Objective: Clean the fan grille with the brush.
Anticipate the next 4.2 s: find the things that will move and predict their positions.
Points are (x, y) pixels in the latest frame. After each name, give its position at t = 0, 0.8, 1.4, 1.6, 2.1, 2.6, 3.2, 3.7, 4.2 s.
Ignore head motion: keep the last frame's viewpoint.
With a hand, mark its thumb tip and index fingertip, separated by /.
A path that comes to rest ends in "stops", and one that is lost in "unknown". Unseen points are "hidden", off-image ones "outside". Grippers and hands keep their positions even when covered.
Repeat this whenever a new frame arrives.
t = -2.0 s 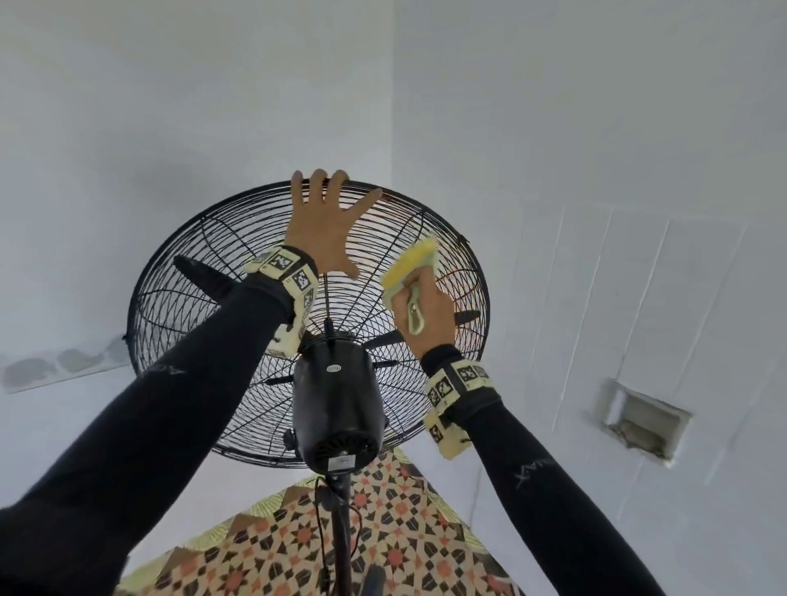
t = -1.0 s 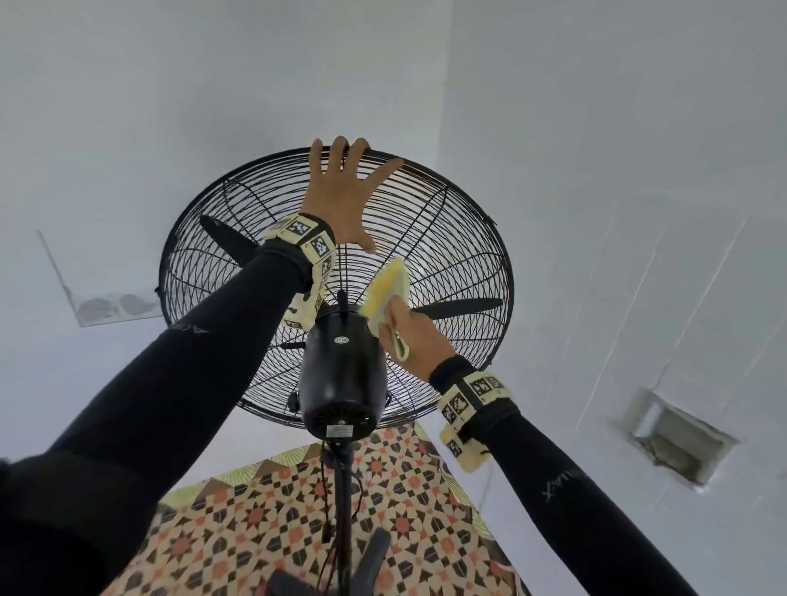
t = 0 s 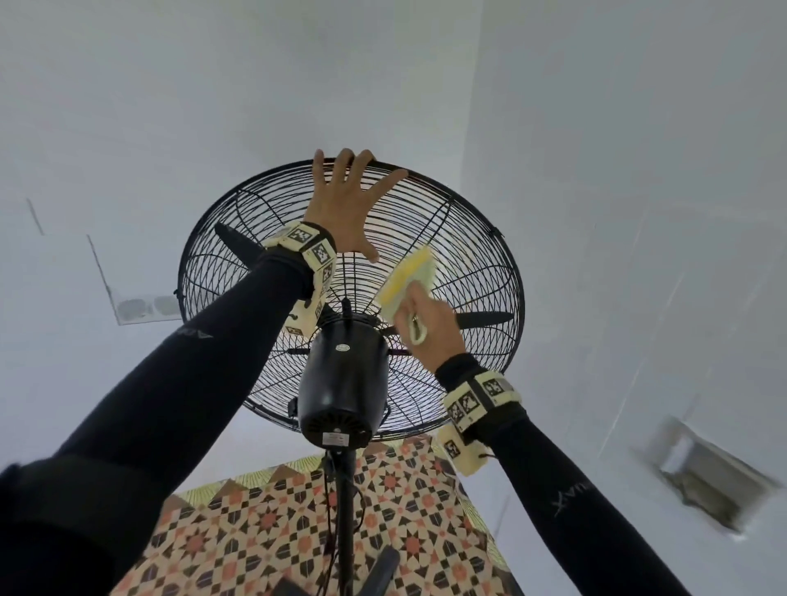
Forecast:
green scrub brush with yellow bristles: (408, 281) (449, 162) (421, 159) (325, 143) (388, 142) (428, 159) (303, 182) (376, 175) (405, 213)
black pedestal fan: (348, 316) (326, 317) (291, 317) stops
left hand: (379, 260)/(399, 167) (335, 241)/(312, 152) (321, 240)/(286, 146) (324, 239)/(293, 146) (325, 240)/(294, 153) (325, 241)/(295, 159) stops
right hand: (400, 311)/(405, 310) (451, 166)/(460, 155) (423, 159)/(434, 159) (338, 134)/(349, 126) (390, 139)/(404, 130) (425, 176)/(437, 163) (318, 187)/(315, 141) (387, 177)/(399, 136) (389, 233)/(420, 190)

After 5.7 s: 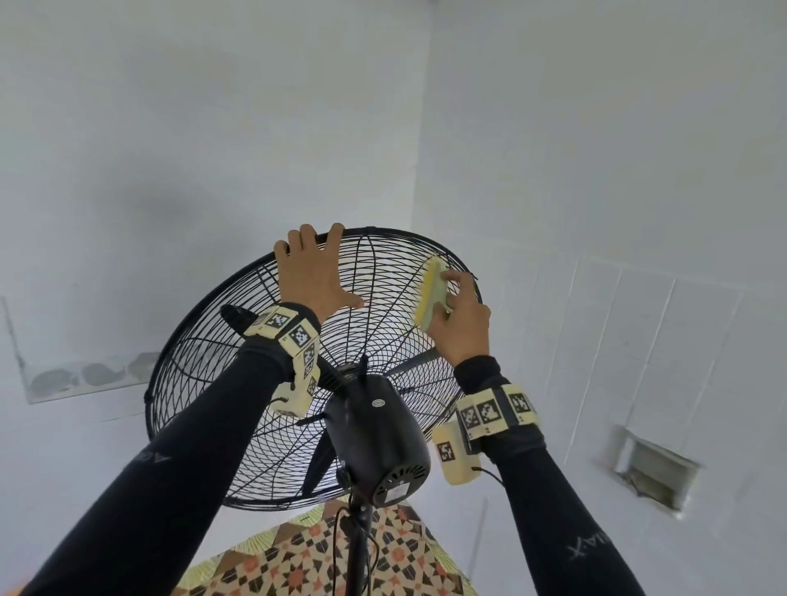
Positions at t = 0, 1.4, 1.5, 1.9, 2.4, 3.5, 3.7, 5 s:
green scrub brush with yellow bristles: (433, 292) (428, 322) (401, 318) (383, 329) (427, 340) (408, 359) (399, 362) (390, 376)
right hand: (441, 305)/(446, 277) (419, 342)/(438, 319) (397, 345)/(405, 320) (395, 353)/(400, 326) (415, 363)/(426, 342) (399, 383)/(417, 362) (395, 390)/(414, 366) (395, 401)/(411, 381)

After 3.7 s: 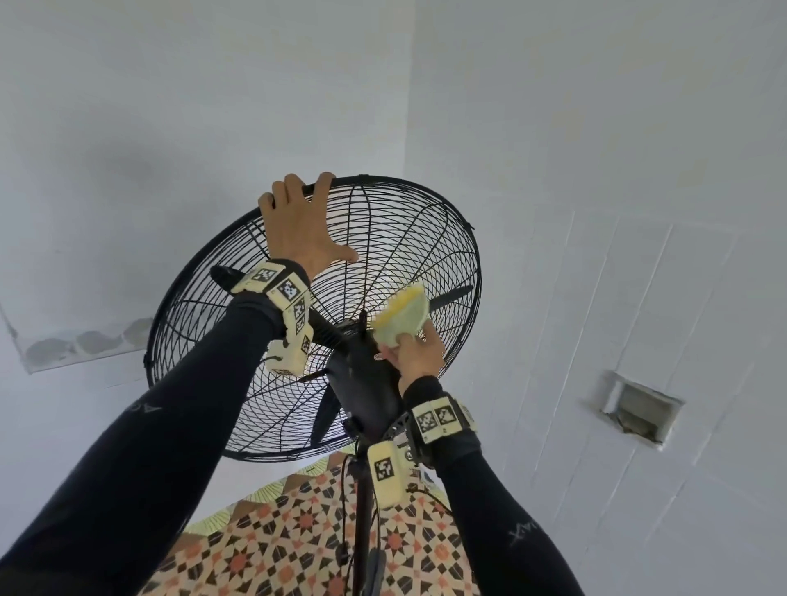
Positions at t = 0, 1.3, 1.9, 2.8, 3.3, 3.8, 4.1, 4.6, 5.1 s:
green scrub brush with yellow bristles: (402, 315) (394, 329) (415, 195) (397, 206) (404, 186) (389, 266) (395, 253) (381, 312) (403, 280)
black pedestal fan: (334, 329) (341, 328) (353, 334) (358, 331) (364, 329) (362, 326) (367, 325) (365, 321) (371, 318)
right hand: (400, 341)/(417, 318) (399, 352)/(414, 334) (443, 153)/(441, 157) (405, 145)/(410, 152) (407, 198)/(412, 156) (390, 280)/(390, 234) (398, 271)/(401, 228) (394, 327)/(376, 284) (408, 294)/(410, 257)

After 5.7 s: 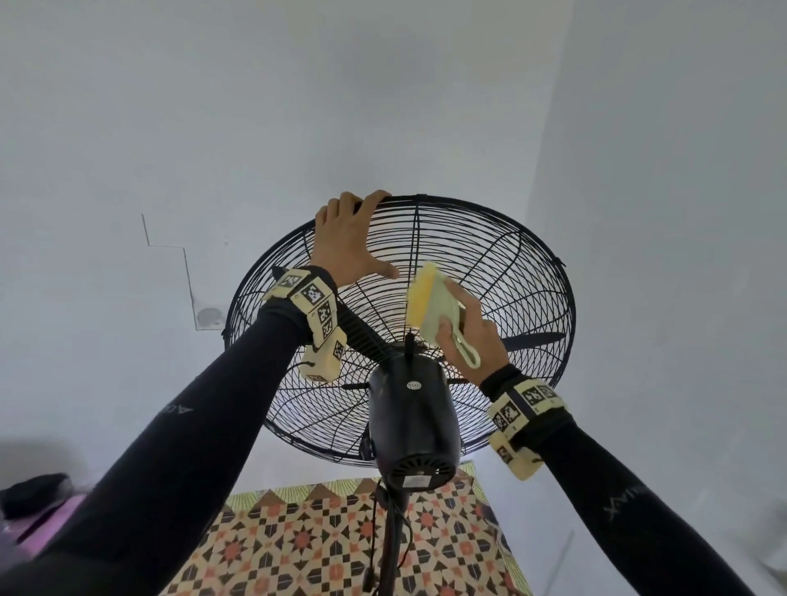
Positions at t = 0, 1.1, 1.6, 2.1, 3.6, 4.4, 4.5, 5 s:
green scrub brush with yellow bristles: (434, 304) (566, 259) (489, 289) (397, 299) (395, 311) (366, 328) (356, 328) (396, 347)
black pedestal fan: (402, 344) (447, 361) (422, 429) (403, 451) (372, 467) (378, 418) (378, 416) (328, 434)
left hand: (399, 275)/(381, 198) (481, 295)/(437, 237) (525, 439)/(455, 314) (477, 431)/(419, 328) (352, 413)/(317, 319) (237, 320)/(246, 279) (236, 320)/(244, 280) (226, 345)/(219, 310)
right hand: (436, 322)/(439, 286) (606, 257)/(588, 292) (549, 248)/(541, 307) (444, 233)/(427, 299) (428, 305)/(422, 299) (381, 316)/(378, 320) (370, 313)/(370, 319) (419, 338)/(412, 345)

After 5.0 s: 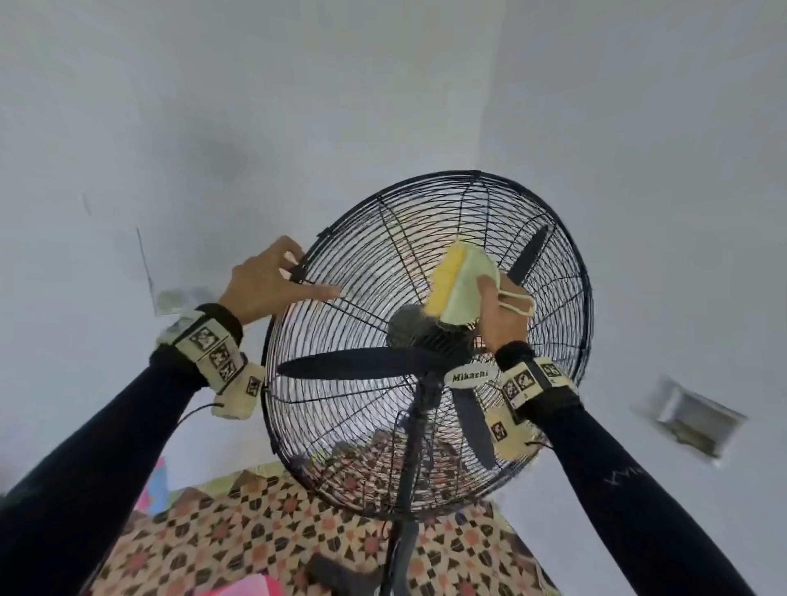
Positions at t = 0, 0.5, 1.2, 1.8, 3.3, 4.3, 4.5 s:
green scrub brush with yellow bristles: (462, 284) (492, 281) (518, 148) (460, 149) (484, 160) (508, 193) (426, 215)
black pedestal fan: (428, 350) (458, 355) (424, 352) (420, 351) (429, 358) stops
left hand: (342, 290)/(308, 267) (372, 298)/(329, 249) (424, 247)/(385, 208) (425, 259)/(375, 229) (428, 260)/(375, 229) (432, 262)/(376, 232) (425, 259)/(373, 227)
right hand: (484, 274)/(473, 282) (509, 270)/(507, 285) (520, 139)/(519, 139) (478, 170)/(465, 142) (491, 177)/(491, 148) (504, 209)/(520, 159) (438, 233)/(437, 193)

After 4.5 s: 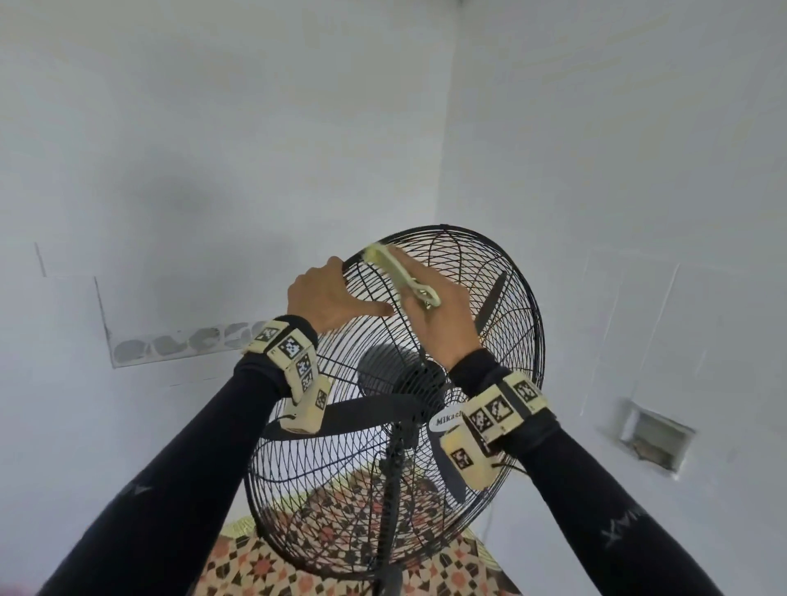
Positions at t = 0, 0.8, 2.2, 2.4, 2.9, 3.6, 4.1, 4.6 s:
green scrub brush with yellow bristles: (393, 269) (424, 284) (479, 308) (424, 334) (443, 325) (427, 344) (461, 335) (440, 381)
right hand: (405, 285)/(402, 249) (430, 290)/(436, 257) (483, 319)/(493, 302) (438, 348)/(441, 330) (449, 334)/(463, 316) (438, 370)/(441, 348) (472, 358)/(475, 341) (454, 406)/(458, 388)

